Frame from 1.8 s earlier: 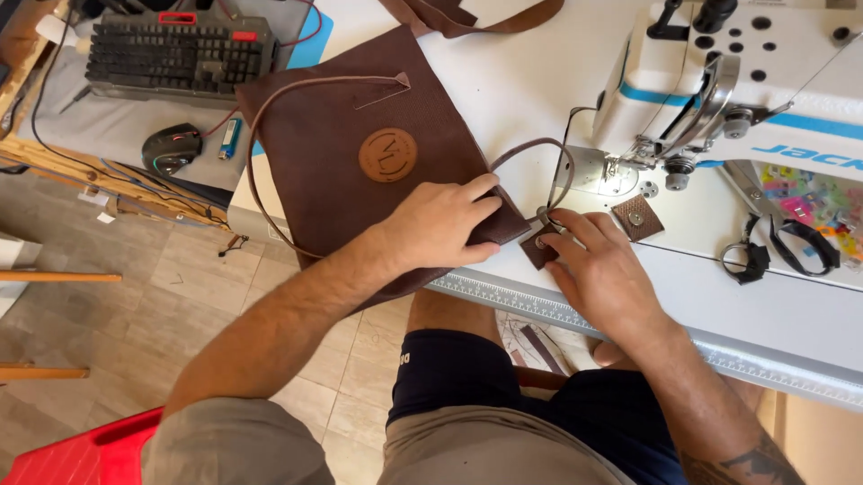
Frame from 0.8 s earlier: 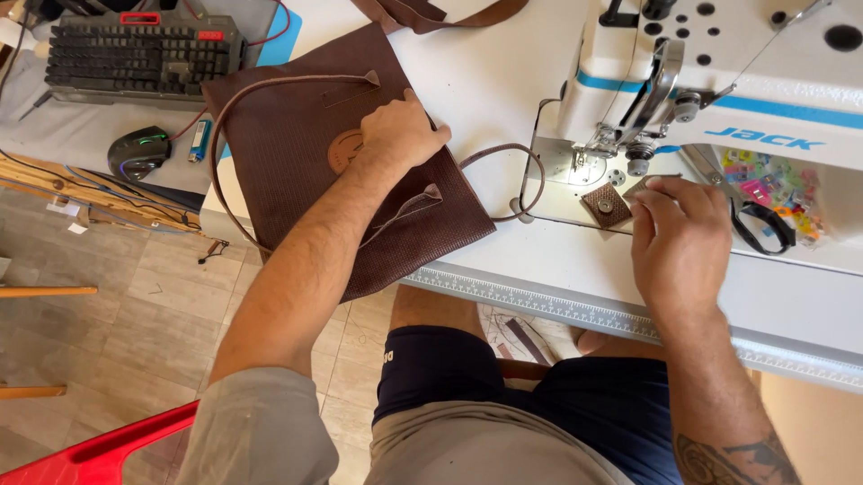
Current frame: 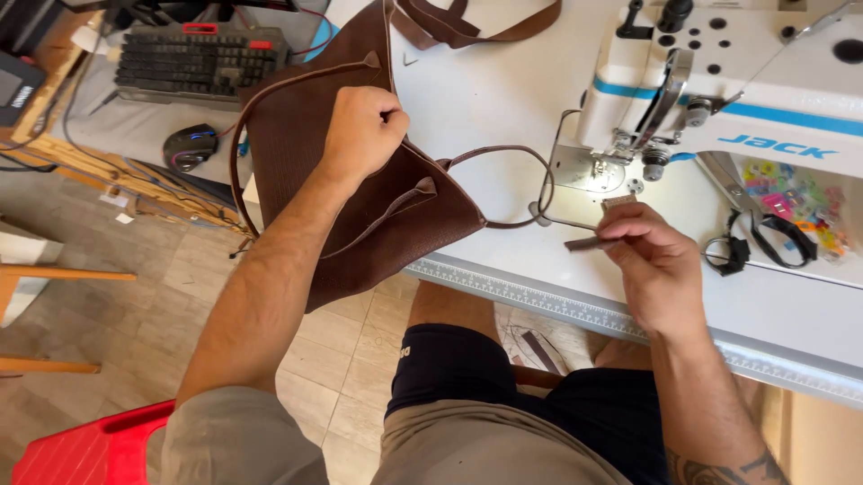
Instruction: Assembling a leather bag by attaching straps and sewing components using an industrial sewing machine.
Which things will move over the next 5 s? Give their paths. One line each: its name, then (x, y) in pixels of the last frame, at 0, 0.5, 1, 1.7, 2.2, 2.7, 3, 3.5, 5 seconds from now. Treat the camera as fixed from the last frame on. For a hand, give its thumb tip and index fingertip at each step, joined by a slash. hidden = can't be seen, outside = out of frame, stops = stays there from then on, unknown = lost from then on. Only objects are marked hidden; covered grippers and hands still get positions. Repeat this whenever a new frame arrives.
brown leather tote bag: (353, 175) (268, 197) (320, 444) (438, 391) (419, 388) (428, 387) (438, 380) (424, 385) (435, 392)
square leather tab with metal snap: (591, 242) (543, 298) outside (454, 413) (464, 406) (442, 430) (486, 403) (455, 355) (433, 355)
left hand: (391, 120)/(377, 130) (286, 161)/(283, 128) (238, 447)/(258, 442) (401, 388)/(405, 360) (385, 377)/(407, 350) (401, 337)/(391, 355) (393, 327)/(381, 340) (399, 331)/(400, 338) (414, 348)/(411, 342)
right hand: (603, 243)/(606, 234) (561, 294)/(557, 289) outside (470, 415)/(466, 411) (482, 399)/(481, 400) (462, 424)/(460, 431) (501, 405)/(496, 394) (463, 349)/(444, 324) (459, 352)/(450, 338)

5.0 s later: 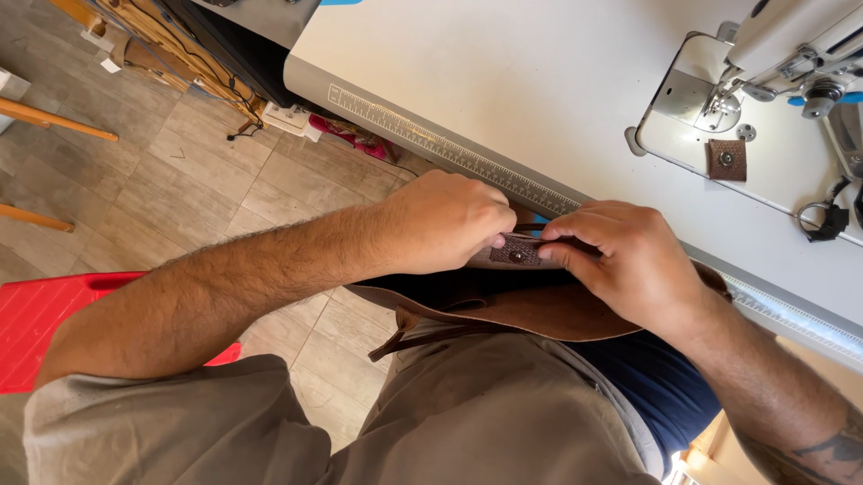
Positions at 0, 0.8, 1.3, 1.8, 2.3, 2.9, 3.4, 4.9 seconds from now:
brown leather tote bag: (512, 290) (529, 303) (516, 317) (507, 321) (508, 304) (500, 302) (501, 303) (406, 227)
square leather tab with metal snap: (518, 252) (518, 259) (515, 281) (511, 304) hidden hidden (509, 307) (457, 100)
left hand: (498, 241)/(491, 236) (497, 254)/(488, 248) (431, 306)/(445, 303) (440, 297)/(446, 293) (499, 300)/(491, 321) (483, 293)/(481, 301) (483, 285)/(479, 292) (430, 97)/(404, 80)
right hand: (550, 254)/(545, 237) (547, 256)/(545, 241) (540, 318)/(549, 313) (536, 308)/(546, 300) (555, 319)/(547, 317) (535, 309)/(537, 309) (531, 300)/(535, 296) (509, 106)/(496, 120)

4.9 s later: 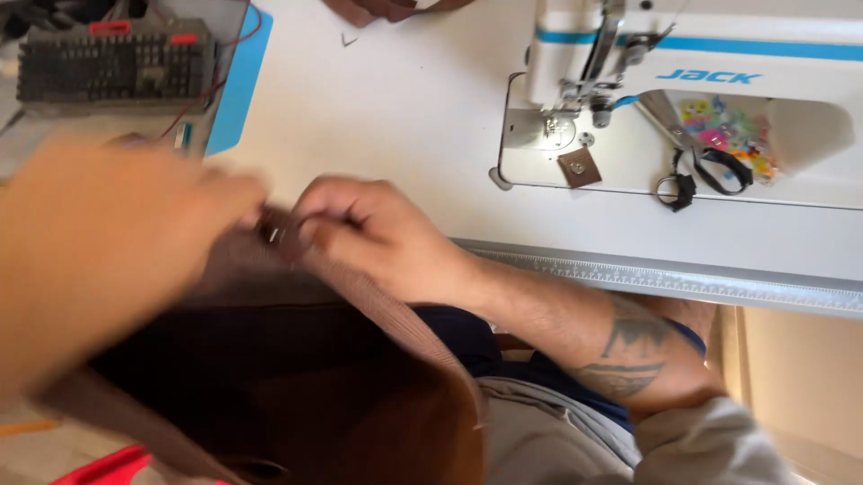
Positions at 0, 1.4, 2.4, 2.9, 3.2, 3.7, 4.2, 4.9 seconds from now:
brown leather tote bag: (270, 357) (376, 180) (386, 136) (394, 122) (395, 122) (400, 116) (396, 123) (392, 131)
square leather tab with metal snap: (280, 234) (491, 166) (491, 154) (489, 130) (484, 132) (486, 132) (491, 142) (491, 149)
left hand: (262, 237)/(239, 229) (492, 185)/(495, 156) (494, 170)/(490, 143) (475, 134)/(488, 123) (466, 131)/(477, 129) (468, 132)/(479, 128) (496, 150)/(489, 140) (495, 166)/(491, 148)
right hand: (315, 229)/(313, 242) (509, 176)/(508, 178) (510, 190)/(502, 188) (510, 186)/(503, 170) (505, 183)/(500, 174) (507, 180)/(496, 173) (513, 186)/(501, 177) (510, 193)/(502, 180)

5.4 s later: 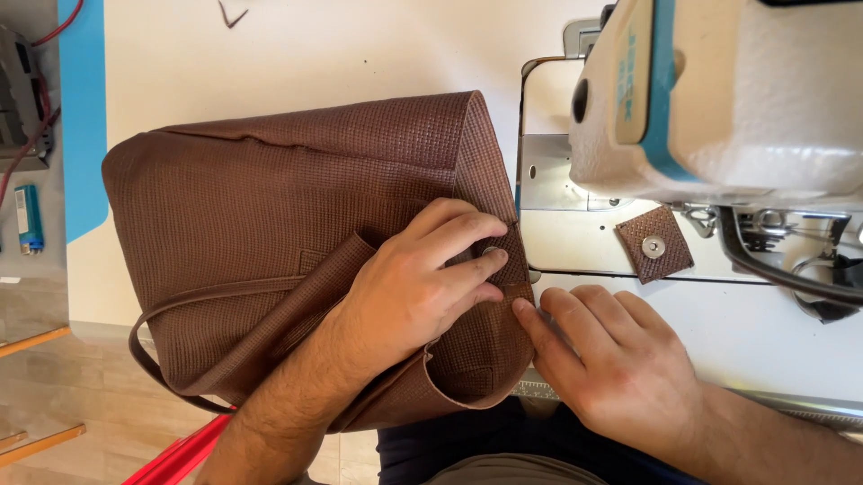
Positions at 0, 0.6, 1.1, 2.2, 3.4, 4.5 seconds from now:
brown leather tote bag: (317, 256) (315, 270) (307, 278) (386, 274) (377, 229) (364, 213)
square leather tab with metal snap: (499, 256) (499, 263) (496, 265) (580, 262) (589, 220) (592, 216)
left hand: (507, 289)/(496, 252) (505, 294)/(500, 255) (503, 292)/(498, 259) (549, 94)/(547, 90) (565, 78)/(513, 41) (562, 200)/(558, 135)
right hand: (531, 331)/(520, 304) (530, 347)/(514, 311) (523, 353)/(500, 311) (603, 350)/(578, 316) (606, 288)/(582, 279) (619, 313)/(585, 296)

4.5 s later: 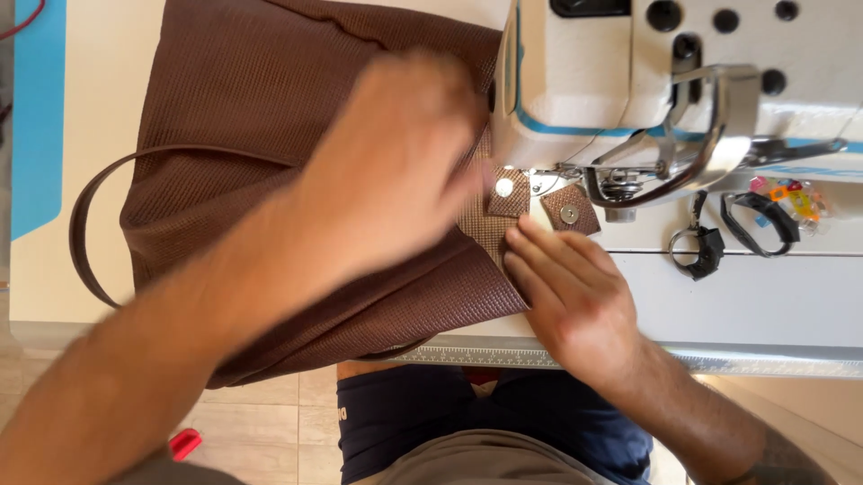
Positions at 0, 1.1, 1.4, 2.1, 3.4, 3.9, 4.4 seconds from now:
left hand: (481, 175)/(474, 122) (515, 315)/(509, 222) (514, 315)/(509, 218) (506, 317)/(510, 221) (501, 314)/(503, 221) (528, 328)/(502, 213) (528, 348)/(503, 206)
right hand: (530, 268)/(506, 258) (544, 248)/(532, 223) stops

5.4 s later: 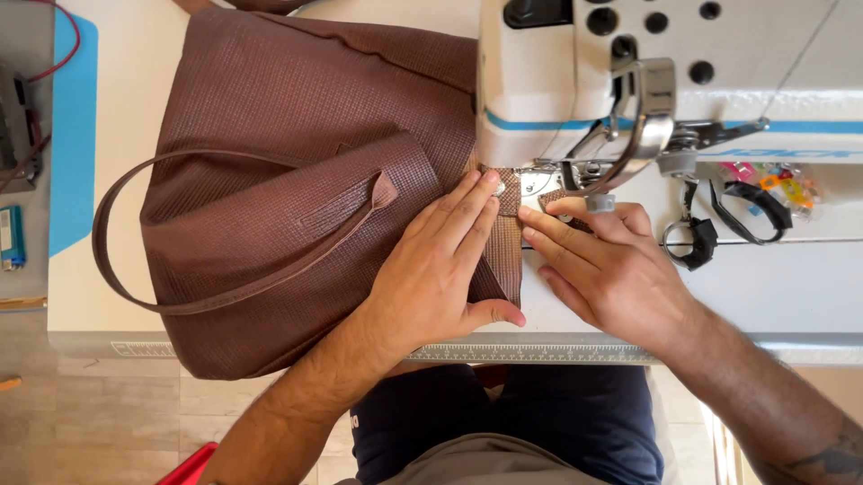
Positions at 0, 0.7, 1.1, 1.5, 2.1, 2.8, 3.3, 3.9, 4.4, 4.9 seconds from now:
left hand: (532, 326)/(495, 197) (537, 331)/(497, 199) (538, 327)/(496, 197) (535, 332)/(497, 200) (536, 331)/(499, 202) (532, 299)/(501, 193) (530, 290)/(500, 184) (523, 282)/(497, 180) stops
right hand: (534, 263)/(527, 227) (584, 239)/(584, 204) (579, 235)/(581, 196) (585, 230)/(584, 196) (594, 231)/(587, 199) (592, 230)/(583, 200) (563, 225)/(563, 200) (541, 251)/(532, 230) (528, 259)/(521, 226) (529, 258)/(521, 231)

